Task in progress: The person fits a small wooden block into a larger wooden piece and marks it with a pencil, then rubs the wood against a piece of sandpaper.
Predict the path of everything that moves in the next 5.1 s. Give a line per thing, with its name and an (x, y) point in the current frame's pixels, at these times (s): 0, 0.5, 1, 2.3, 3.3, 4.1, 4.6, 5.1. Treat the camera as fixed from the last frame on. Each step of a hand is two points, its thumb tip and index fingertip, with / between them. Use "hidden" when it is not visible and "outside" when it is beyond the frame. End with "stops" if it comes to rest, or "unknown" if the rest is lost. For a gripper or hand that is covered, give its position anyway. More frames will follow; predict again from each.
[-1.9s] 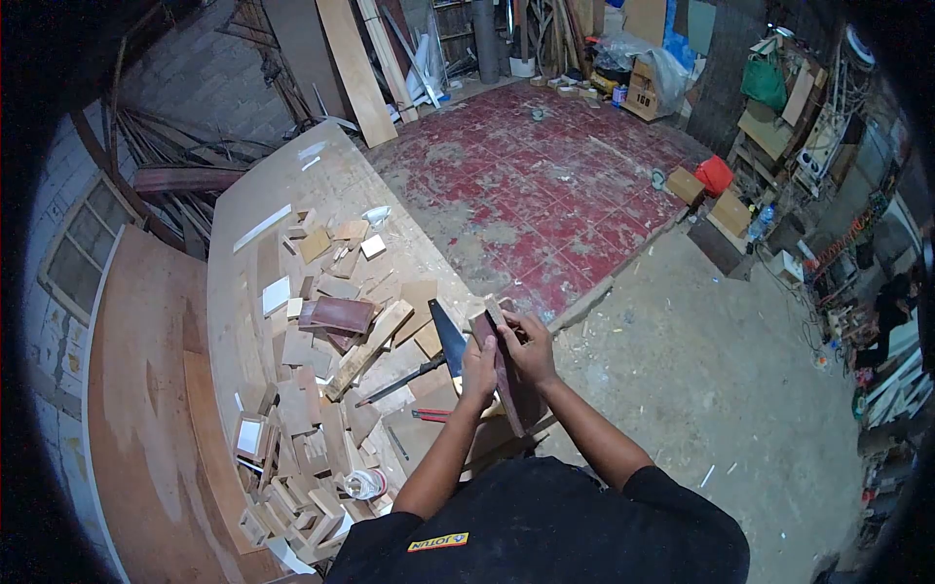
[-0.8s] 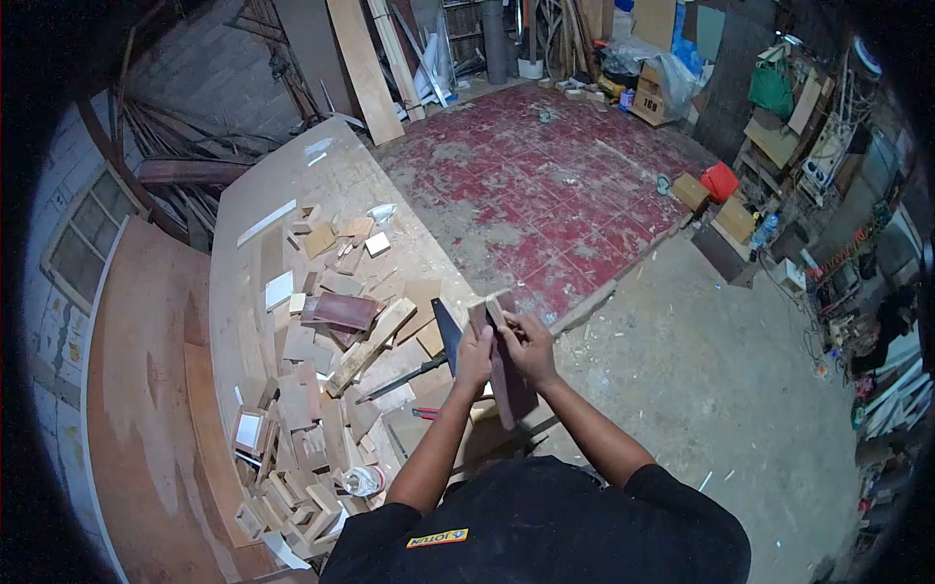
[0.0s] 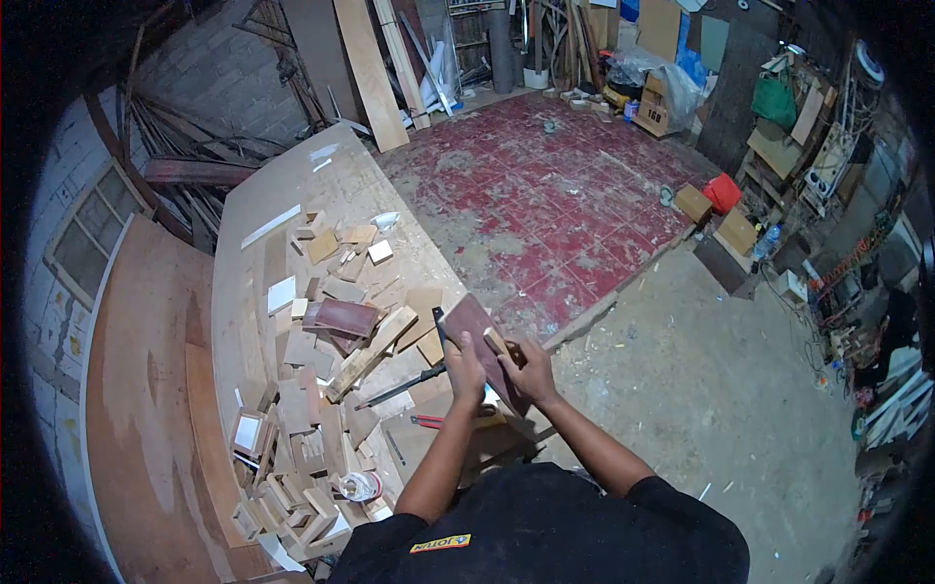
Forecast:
maroon sandpaper-covered board: (484, 350) (486, 353) (479, 349) (510, 379) (515, 383) (488, 356) (479, 348) (481, 341)
small pale wooden block: (495, 342) (500, 358) (494, 351) (503, 310) (515, 316) (495, 341) (496, 346) (501, 355)
left hand: (468, 332)/(468, 330) (471, 336)/(470, 332) (463, 330)/(467, 334) (500, 347)/(498, 334) (505, 353)/(504, 343) (476, 338)/(476, 334) (463, 330)/(464, 330) (458, 329)/(462, 326)
right hand: (503, 354)/(509, 338) (505, 366)/(510, 350) (501, 361)/(501, 345) (508, 327)/(510, 307) (519, 330)/(521, 310) (507, 356)/(504, 337) (508, 361)/(503, 342) (512, 368)/(508, 351)

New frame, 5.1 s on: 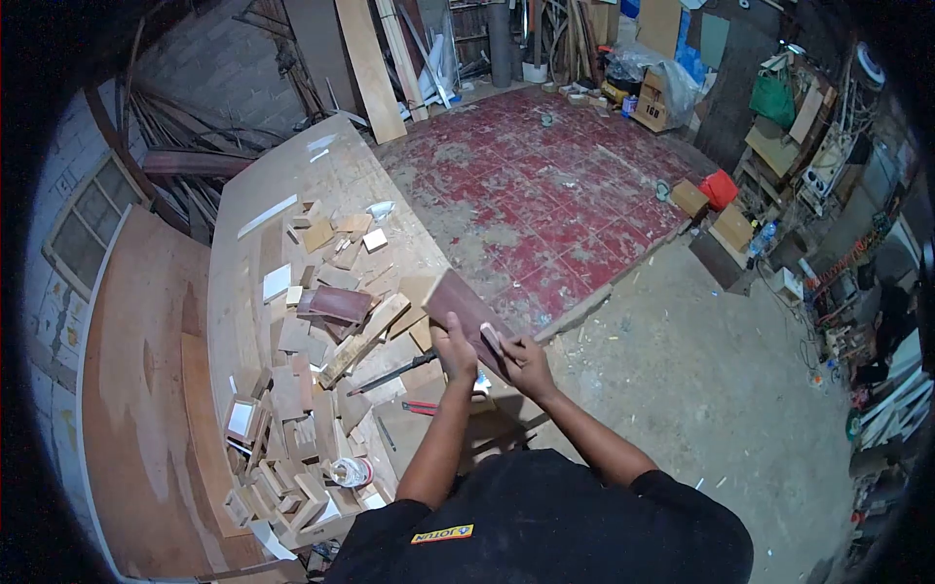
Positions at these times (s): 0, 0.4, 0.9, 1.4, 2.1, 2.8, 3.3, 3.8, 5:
maroon sandpaper-covered board: (470, 324) (509, 351) (504, 344) (488, 339) (486, 353) (471, 332) (477, 331) (491, 336) (460, 342)
small pale wooden block: (491, 339) (536, 278) (503, 305) (498, 313) (488, 307) (488, 344) (491, 332) (497, 313) (482, 331)
left hand: (448, 312)/(452, 309) (498, 329)/(495, 322) (491, 322)/(489, 317) (484, 323)/(481, 316) (476, 329)/(476, 321) (456, 313)/(458, 309) (467, 314)/(464, 308) (482, 316)/(482, 307) (437, 326)/(439, 320)
right hand: (501, 352)/(497, 335) (535, 295)/(542, 271) (509, 321)/(512, 301) (501, 328)/(503, 309) (495, 322)/(497, 306) (494, 358)/(495, 341) (497, 347)/(498, 329) (504, 329)/(506, 311) (489, 340)/(489, 328)

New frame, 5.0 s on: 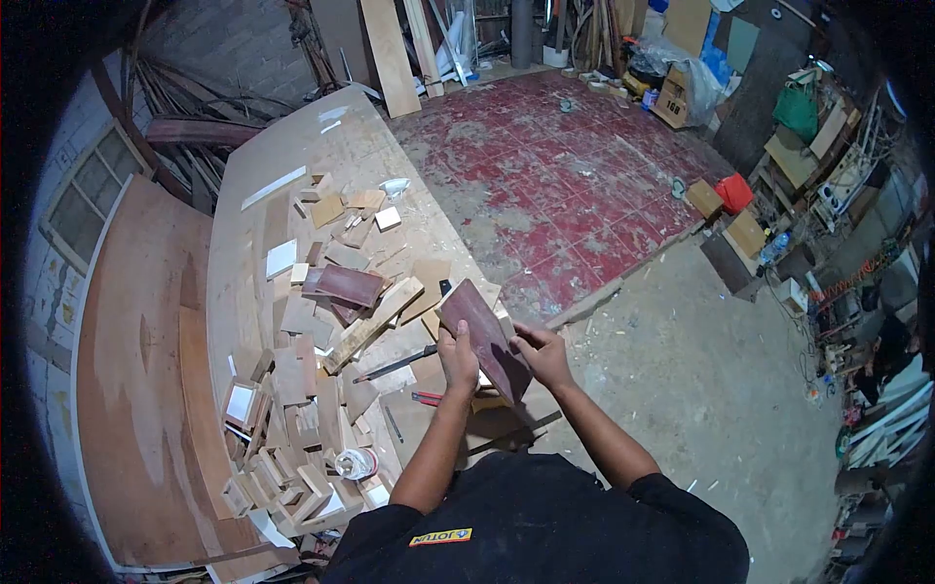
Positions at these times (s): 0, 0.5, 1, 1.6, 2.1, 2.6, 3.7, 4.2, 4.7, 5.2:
maroon sandpaper-covered board: (484, 339) (499, 343) (509, 366) (490, 369) (486, 354) (495, 356) (531, 371) (512, 397) (481, 446) (440, 452)
small pale wooden block: (507, 327) (499, 314) (520, 277) (488, 309) (491, 317) (499, 307) (544, 372) (536, 408) (501, 451) (537, 396)
left hand: (461, 321)/(462, 313) (489, 324)/(485, 315) (498, 349)/(492, 338) (477, 345)/(474, 336) (478, 341)/(472, 334) (491, 335)/(483, 321) (525, 360)/(519, 358) (504, 400)/(502, 392) (457, 454)/(450, 440) (395, 450)/(395, 448)
right hand: (514, 338)/(513, 325) (511, 331)/(511, 315) (526, 293)/(530, 276) (499, 322)/(502, 307) (496, 334)/(499, 320) (505, 323)/(510, 308) (545, 387)/(551, 372) (546, 420)/(548, 406) (514, 458)/(513, 447) (542, 397)/(536, 388)

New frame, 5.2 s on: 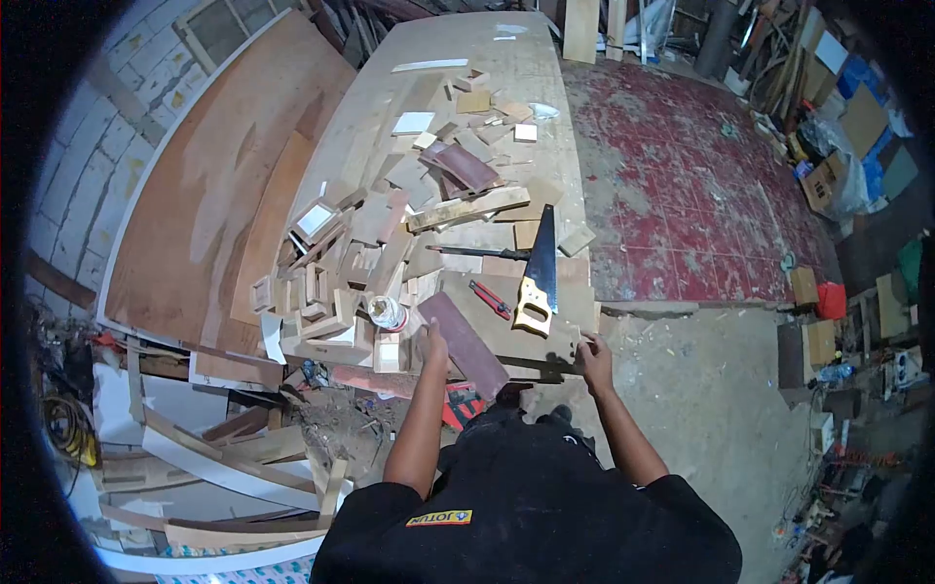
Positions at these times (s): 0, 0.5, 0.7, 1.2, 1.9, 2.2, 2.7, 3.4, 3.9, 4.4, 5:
maroon sandpaper-covered board: (465, 345) (463, 322) (466, 323) (468, 322) (465, 311) (465, 315) (465, 315) (465, 318) (466, 313) (469, 305) (544, 289)
small pale wooden block: (576, 339) (557, 329) (556, 330) (530, 314) (571, 303) (601, 308) (635, 317) (594, 322) (565, 320) (623, 320) (636, 325)
left hand: (429, 317)/(429, 317) (447, 281)/(441, 286) (454, 286)/(441, 280) (453, 305)/(446, 292) (513, 326)/(508, 306) (531, 334)/(534, 313) (540, 333)/(538, 316) (489, 351)/(462, 330) (478, 336)/(444, 325) (475, 326)/(465, 318) (547, 306)/(543, 303)
right hand: (579, 342)/(579, 332) (561, 338)/(564, 323) (558, 338)/(562, 325) (533, 323)/(535, 310) (564, 314)/(573, 292) (603, 311)/(600, 296) (643, 312)/(626, 300) (595, 328)/(592, 317) (572, 307)/(560, 306) (633, 303)/(624, 307) (646, 313)/(635, 306)

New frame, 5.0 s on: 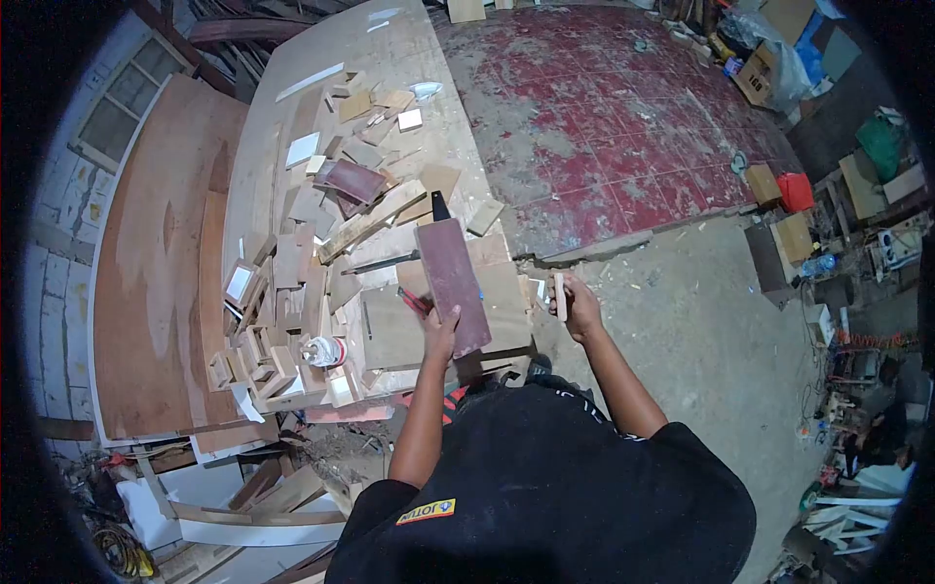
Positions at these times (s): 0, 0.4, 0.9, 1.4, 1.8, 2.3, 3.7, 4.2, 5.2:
maroon sandpaper-covered board: (453, 286) (515, 275) (541, 276) (532, 271) (528, 271) (515, 258) (457, 278) (463, 285) (471, 293)
small pale wooden block: (560, 296) (554, 289) (565, 280) (545, 291) (537, 285) (525, 288) (482, 270) (486, 286) (495, 288)
left hand: (456, 306)/(455, 301) (519, 300)/(514, 290) (540, 313)/(529, 281) (528, 317)/(520, 273) (525, 318)/(513, 273) (517, 303)/(501, 258) (448, 326)/(446, 281) (445, 330)/(449, 290) (453, 339)/(451, 294)
right hand: (567, 280)/(554, 276) (552, 285)/(558, 270) (562, 278)/(567, 264) (542, 291)/(544, 284) (538, 286)/(537, 280) (523, 286)/(525, 283) (472, 279)/(489, 261) (477, 291)/(491, 281) (495, 290)/(500, 278)

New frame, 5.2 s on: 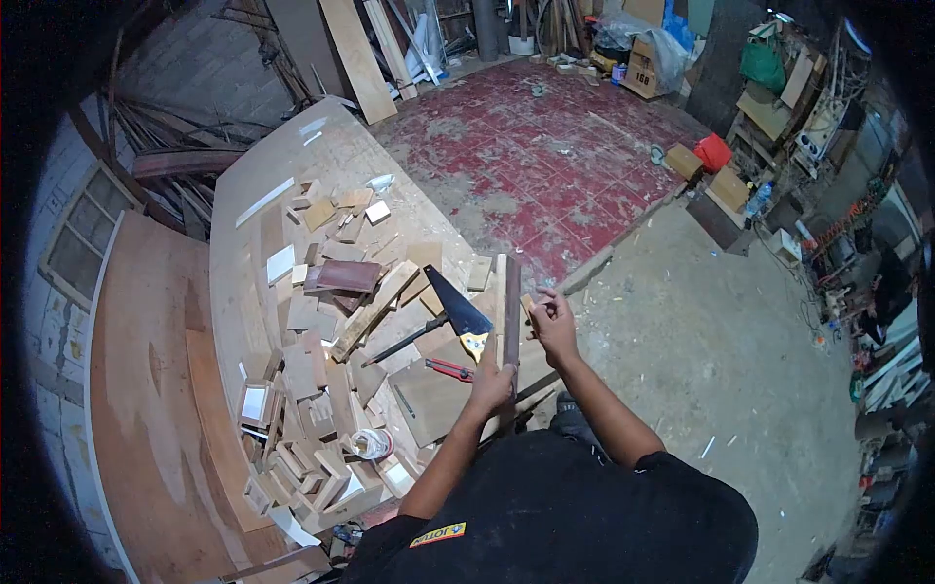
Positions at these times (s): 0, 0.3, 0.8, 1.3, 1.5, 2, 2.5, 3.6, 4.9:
maroon sandpaper-covered board: (507, 323) (500, 323) (490, 330) (471, 339) (439, 367) (415, 410) (420, 409) (523, 349) (520, 348)
small pale wooden block: (529, 307) (515, 311) (510, 308) (497, 346) (531, 346) hidden hidden (541, 342) (523, 340)
hand saw with yellow handle: (462, 312) (462, 312) (462, 312) (462, 312) (462, 312) (456, 320) (431, 331) stops
left hand: (509, 366)/(491, 330) (504, 361)/(489, 322) (488, 371)/(482, 329) (469, 373)/(462, 336) (446, 395)/(435, 371) (429, 436)/(411, 418) (435, 437)/(416, 413) (525, 362)/(500, 336) (518, 355)/(501, 332)
right hand: (530, 307)/(529, 298) (512, 316)/(516, 303) (510, 309)/(511, 302) (492, 351)/(494, 337) (520, 350)/(534, 329) (485, 360)/(499, 350) (461, 371)/(469, 356) (543, 346)/(542, 332) (524, 350)/(523, 334)

